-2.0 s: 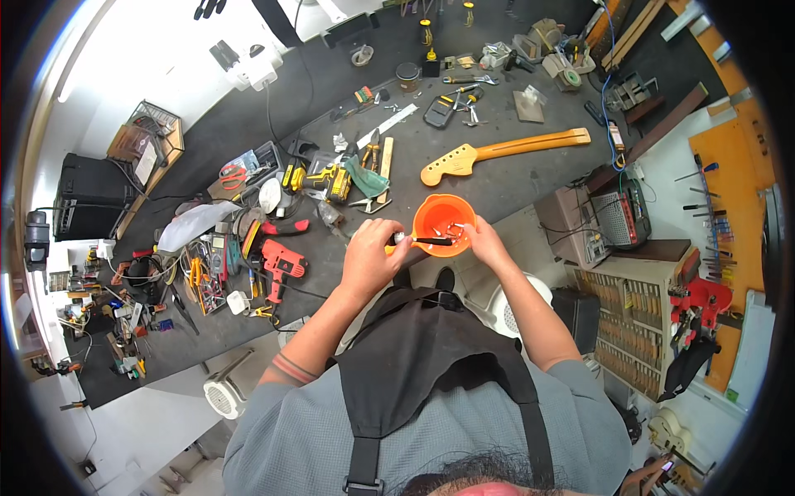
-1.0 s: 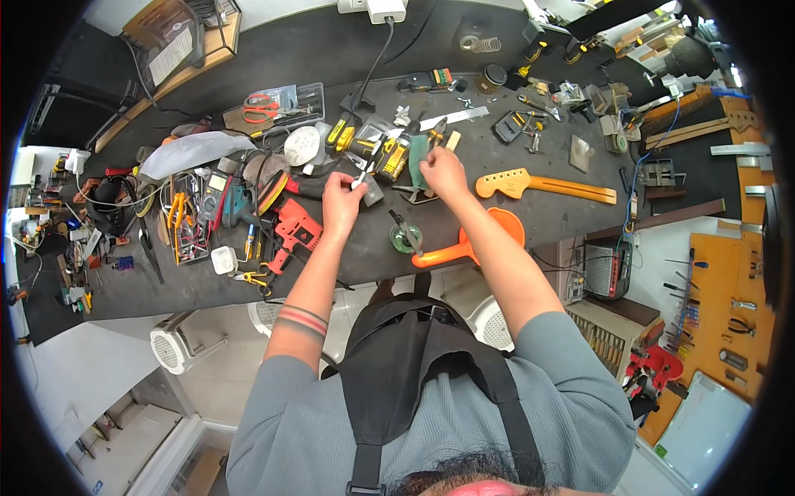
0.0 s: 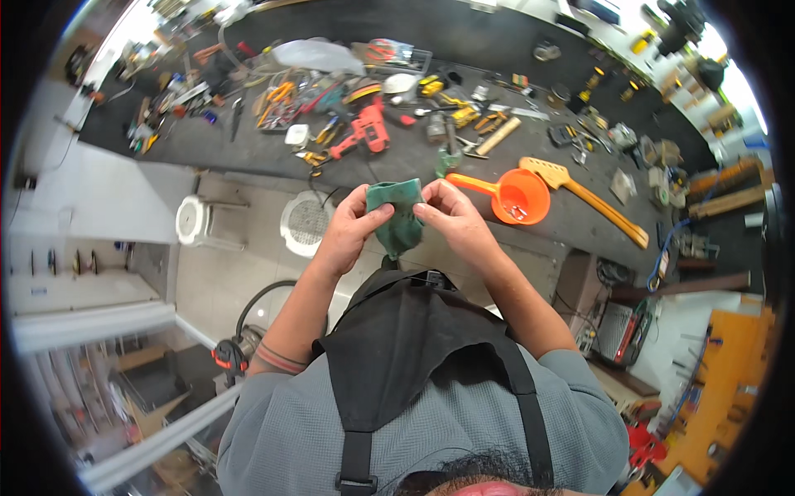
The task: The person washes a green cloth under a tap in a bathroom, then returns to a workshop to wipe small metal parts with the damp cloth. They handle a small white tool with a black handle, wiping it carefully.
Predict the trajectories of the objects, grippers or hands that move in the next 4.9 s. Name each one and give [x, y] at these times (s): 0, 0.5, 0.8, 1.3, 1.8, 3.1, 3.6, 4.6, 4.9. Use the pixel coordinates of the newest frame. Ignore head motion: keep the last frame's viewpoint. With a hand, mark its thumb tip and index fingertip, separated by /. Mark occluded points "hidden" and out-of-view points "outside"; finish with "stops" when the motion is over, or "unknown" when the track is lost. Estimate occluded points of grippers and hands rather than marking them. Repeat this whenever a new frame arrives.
green cloth: [396, 213] [252, 271] [181, 300] [150, 320] [112, 274] [93, 239] [102, 224] [135, 213] [133, 209]
left hand: [392, 206]/[388, 200] [245, 272]/[236, 265] [181, 312]/[185, 312] [151, 338]/[152, 337] [111, 286]/[112, 285] [89, 241]/[92, 235] [89, 232]/[91, 228] [117, 207]/[119, 206] [129, 203]/[132, 199]
right hand: [416, 207]/[422, 203] [233, 264]/[242, 258] [170, 283]/[173, 281] [146, 297]/[148, 303] [114, 258]/[109, 260] [94, 234]/[95, 237] [105, 220]/[105, 220] [136, 205]/[136, 203] [135, 204]/[136, 200]

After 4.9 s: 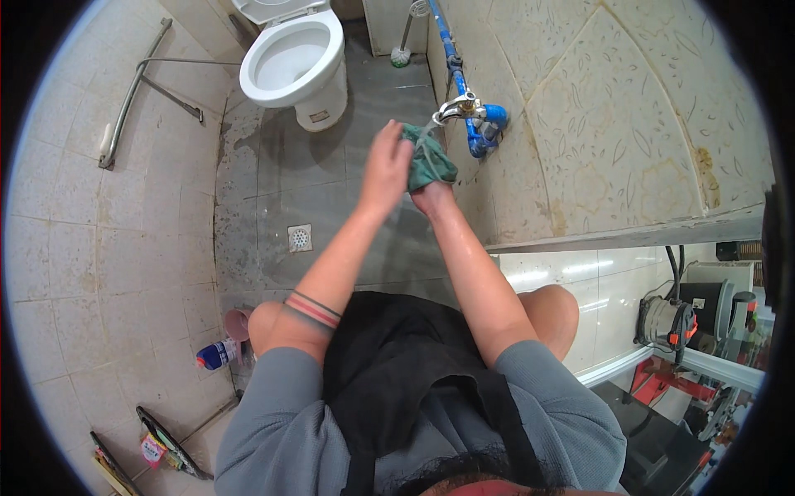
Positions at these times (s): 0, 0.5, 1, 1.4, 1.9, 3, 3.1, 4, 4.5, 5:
green cloth: [427, 159] [409, 159] [409, 179] [407, 157] [382, 155] [407, 170] [408, 171] [402, 163] [416, 131] hidden
white soap bar: hidden hidden hidden hidden hidden [403, 148] [399, 143] hidden hidden [428, 146]
left hand: [401, 139]/[396, 126] [403, 114]/[413, 114] [437, 113]/[439, 94] [387, 129]/[396, 126] [362, 134]/[378, 132] [414, 151]/[414, 138] [409, 148]/[409, 136] [393, 135]/[402, 133] [421, 143]/[425, 131] [425, 153]/[429, 142]
right hand: [424, 144]/[408, 135] [423, 149]/[406, 143] [416, 153]/[396, 149] [407, 146]/[382, 142] [362, 166]/[370, 155] [415, 151]/[398, 143] [416, 150]/[395, 144] [406, 138]/[407, 140] [421, 140]/[403, 136] [429, 137]/[416, 141]

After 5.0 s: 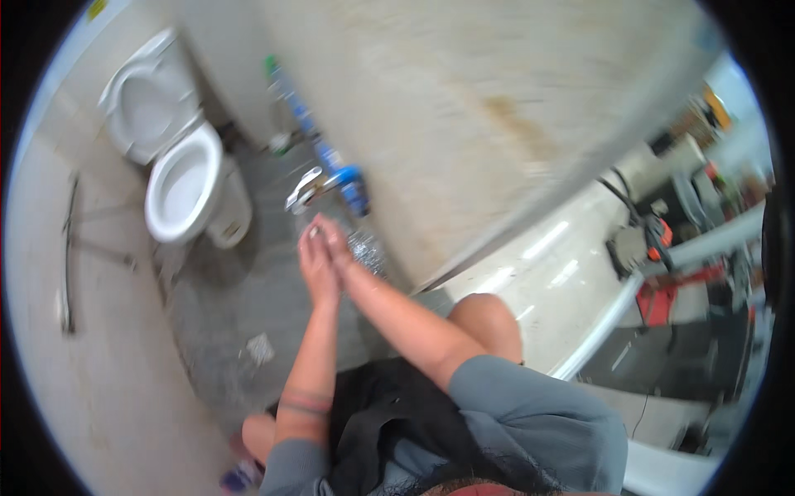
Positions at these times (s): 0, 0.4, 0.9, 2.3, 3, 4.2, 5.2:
green cloth: hidden hidden hidden [292, 265] [307, 251] [301, 276] [285, 292]
left hand: [313, 238]/[314, 226] [299, 232]/[298, 221] [275, 229]/[281, 224] [279, 217]/[282, 215] [307, 176]/[308, 165] [292, 254]/[296, 253] [275, 272]/[282, 265]
right hand: [314, 220]/[305, 229] [304, 216]/[292, 212] [283, 231]/[278, 224] [286, 246]/[283, 246] [309, 240]/[302, 233] [274, 245]/[281, 239] [281, 282]/[270, 288]

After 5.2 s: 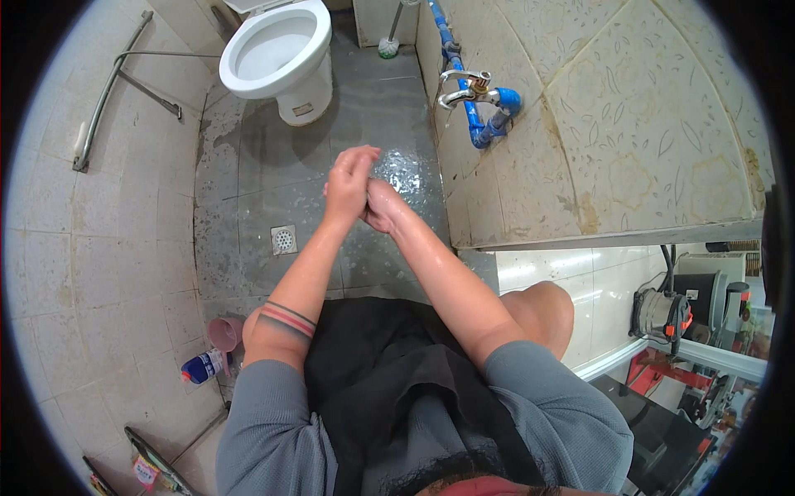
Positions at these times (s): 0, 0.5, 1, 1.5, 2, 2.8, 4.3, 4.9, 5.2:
green cloth: [355, 186] [342, 191] [339, 190] [337, 189] [335, 189] [326, 194] [378, 186] [351, 177] [367, 154]
white soap bar: hidden [347, 180] hidden hidden hidden hidden [366, 177] [339, 163] [358, 177]
left hand: [359, 160]/[367, 157] [348, 167]/[354, 154] [377, 177]/[385, 162] [351, 163]/[361, 146] [333, 162]/[342, 143] [323, 159]/[328, 153] [353, 155]/[360, 141] [329, 149]/[342, 147] [366, 167]/[362, 156]
right hand: [351, 175]/[335, 176] [348, 152]/[335, 156] [345, 166]/[329, 162] [346, 169]/[331, 170] [337, 172]/[324, 175] [330, 169]/[315, 172] [380, 147]/[356, 149] [364, 155]/[346, 154] [370, 151]/[357, 141]

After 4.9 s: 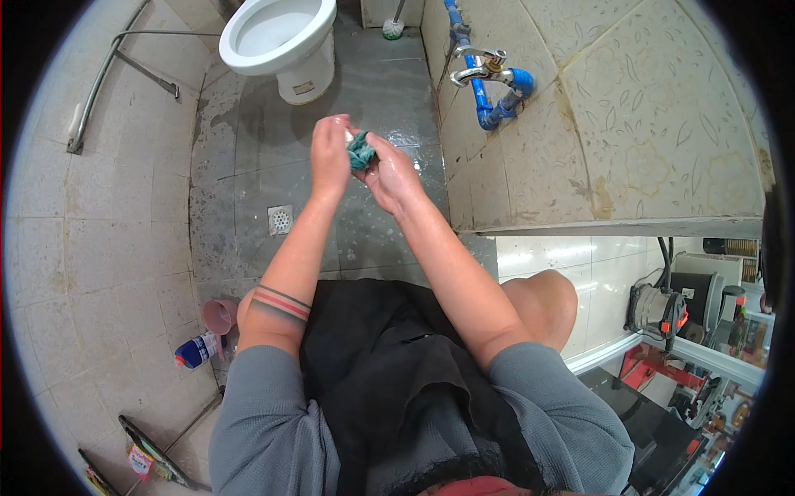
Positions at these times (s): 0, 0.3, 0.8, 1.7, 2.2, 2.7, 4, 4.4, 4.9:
green cloth: [360, 153] [379, 130] [375, 145] [354, 168] [345, 179] [398, 191] [383, 156] [356, 161] [373, 157]
white soap bar: [349, 136] [369, 152] hidden hidden hidden hidden [490, 92] stops
left hand: [339, 122]/[352, 121] [377, 143]/[373, 132] [356, 137]/[369, 123] [358, 127]/[363, 114] [324, 127]/[327, 123] [465, 70]/[457, 54] [365, 135]/[363, 141] [332, 116]/[335, 119] [364, 140]/[367, 136]
right hand: [376, 131]/[357, 129] [382, 127]/[368, 116] [377, 130]/[373, 113] [363, 151]/[355, 142] [363, 160]/[351, 160] [393, 179]/[394, 180] [383, 143]/[376, 141] [369, 151]/[362, 162] [392, 143]/[397, 138]

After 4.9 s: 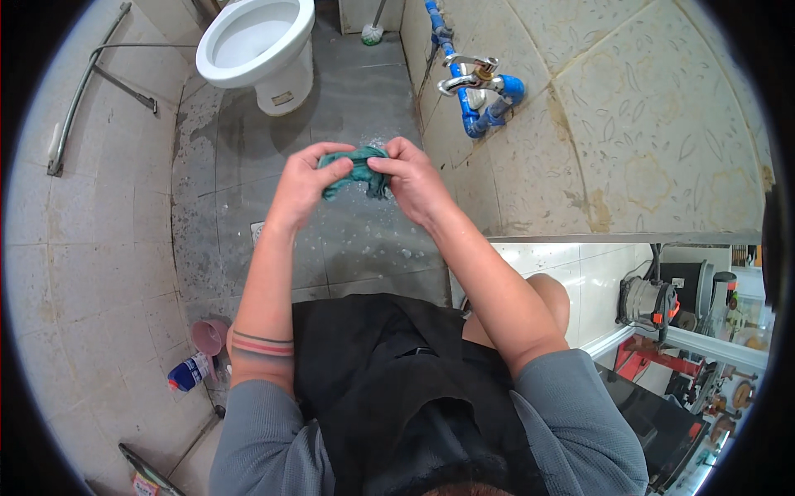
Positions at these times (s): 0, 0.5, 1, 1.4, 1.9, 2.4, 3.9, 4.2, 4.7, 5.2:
green cloth: [355, 171] [357, 214] [351, 163] [354, 211] [339, 174] [364, 173] [344, 174] [348, 174] [354, 173] [372, 178]
left hand: [346, 154]/[349, 149] [370, 168]/[365, 172] [323, 139]/[316, 160] [363, 159]/[343, 178] [306, 137]/[308, 149] [348, 152]/[338, 169] [331, 131]/[333, 144] [380, 163]/[373, 174] [326, 131]/[326, 150] [355, 148]/[348, 167]
right hand: [375, 156]/[380, 150] [356, 158]/[352, 179] [372, 127]/[361, 145] [346, 166]/[340, 180] [355, 142]/[344, 163] [371, 127]/[359, 140] [354, 142]/[339, 162] [370, 145]/[350, 161] [370, 134]/[354, 148] [379, 129]/[364, 143]

